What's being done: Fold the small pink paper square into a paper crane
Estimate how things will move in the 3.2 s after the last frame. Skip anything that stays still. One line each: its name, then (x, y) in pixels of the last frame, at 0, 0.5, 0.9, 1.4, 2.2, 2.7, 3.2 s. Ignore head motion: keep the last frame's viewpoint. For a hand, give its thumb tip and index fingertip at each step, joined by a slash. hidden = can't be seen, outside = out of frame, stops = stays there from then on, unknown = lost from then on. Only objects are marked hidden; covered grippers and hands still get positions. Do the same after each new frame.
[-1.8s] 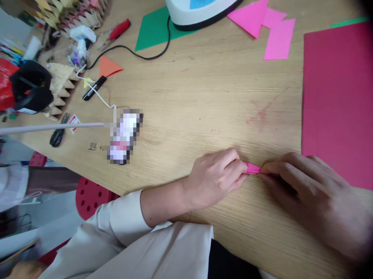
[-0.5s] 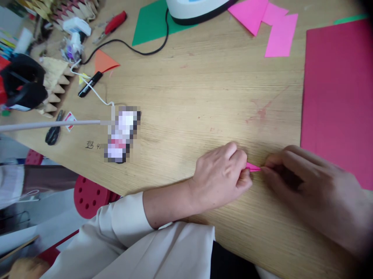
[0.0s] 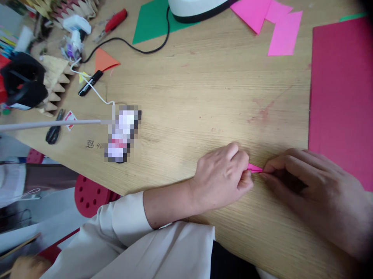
right hand: (264, 175)/(269, 177) (266, 172)/(268, 178) (273, 180)/(269, 177) (279, 202)/(252, 181) (276, 200)/(260, 181) (280, 200)/(263, 183) (277, 196)/(261, 178)

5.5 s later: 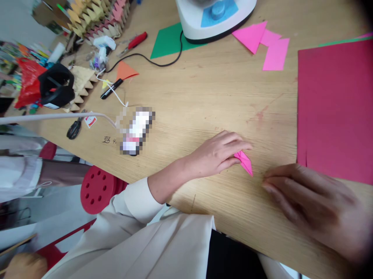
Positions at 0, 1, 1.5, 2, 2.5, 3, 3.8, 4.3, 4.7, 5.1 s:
small pink folded origami paper: (244, 161) (245, 165) (263, 154) (263, 159) (246, 171) (246, 171) (245, 169) (243, 169) stops
left hand: (242, 159)/(246, 156) (254, 173)/(265, 159) (267, 173)/(259, 165) (251, 157)/(264, 159) (240, 167)/(245, 168) (243, 179)/(241, 176) (239, 172)/(237, 175) (237, 170)/(236, 172) (234, 169)/(232, 171) (231, 168)/(228, 171)
right hand: (273, 184)/(269, 187) (256, 177)/(258, 174) (262, 174)/(261, 167) unknown

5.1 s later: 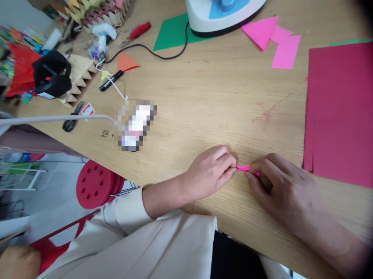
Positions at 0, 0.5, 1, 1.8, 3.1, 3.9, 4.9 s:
left hand: (236, 167)/(232, 171) (233, 165)/(231, 170) (230, 165)/(230, 170) (228, 176)/(238, 168) (237, 195)/(242, 169) (241, 208)/(248, 171) (252, 214)/(245, 168)
right hand: (252, 172)/(254, 177) (252, 171)/(256, 174) (252, 171)/(254, 174) (252, 170)/(248, 171) (256, 172)/(249, 170) (260, 172)/(251, 166) (260, 172)/(250, 169)

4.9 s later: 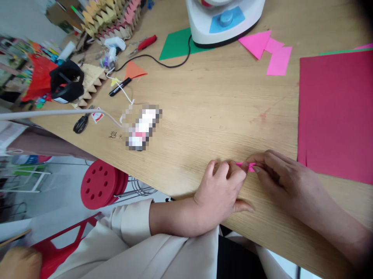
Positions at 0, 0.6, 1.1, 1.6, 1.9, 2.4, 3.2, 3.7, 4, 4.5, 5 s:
small pink folded origami paper: (248, 167) (248, 167) (248, 166) (249, 166) (249, 166) (245, 166) (268, 170) (277, 167) (303, 154) (307, 139) (288, 146)
left hand: (252, 209)/(244, 165) (254, 215)/(246, 166) (253, 212)/(246, 164) (259, 212)/(241, 164) (254, 210)/(242, 164) (241, 192)/(234, 162) (250, 168)/(250, 167) (259, 168)/(260, 168) (292, 168)/(272, 169) (312, 159)/(284, 157) (313, 150)/(284, 150)
right hand: (257, 168)/(248, 166) (257, 167)/(251, 168) (256, 168)/(246, 164) (256, 167)/(245, 162) (256, 171)/(247, 167) (256, 174)/(251, 174) (261, 170)/(261, 167) (278, 169)/(278, 172) (314, 157)/(304, 158) (300, 154)/(299, 158) (284, 157)/(282, 165)

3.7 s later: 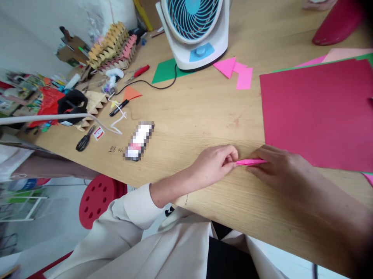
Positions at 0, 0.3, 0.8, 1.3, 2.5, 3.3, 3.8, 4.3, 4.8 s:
small pink folded origami paper: (249, 162) (261, 148) (262, 137) (250, 143) (249, 141) (244, 138) (245, 142) (252, 146) (255, 142)
left hand: (236, 165)/(236, 165) (256, 161)/(243, 163) (267, 151)/(251, 153) (260, 144)/(249, 147) (259, 138)/(243, 144) (251, 136)/(238, 141) (255, 141)/(244, 145) (260, 149)/(247, 154) (259, 150)/(243, 155)
right hand: (252, 164)/(253, 167) (264, 149)/(264, 152) (255, 147)/(262, 152) (247, 152)/(252, 160) (242, 156)/(249, 168) unknown

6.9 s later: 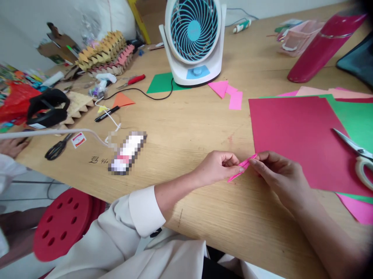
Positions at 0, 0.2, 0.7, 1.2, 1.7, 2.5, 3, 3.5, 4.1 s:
small pink folded origami paper: (244, 166) (244, 167) (243, 168) (242, 168) (242, 166) (242, 165) (240, 174) stops
left hand: (251, 170)/(238, 172) (250, 169)/(241, 172) (246, 168)/(241, 170) (246, 167)/(240, 170) (246, 166)/(239, 170) (240, 166)/(237, 167) (236, 174)/(237, 176) (223, 185)/(239, 178) (224, 184)/(238, 177)
right hand: (248, 163)/(252, 163) (247, 162)/(251, 164) (247, 162)/(249, 163) (248, 162)/(253, 160) (248, 161)/(253, 161) (248, 163)/(250, 163) (245, 175)/(249, 178) (248, 173)/(248, 176) (242, 172)/(252, 174)

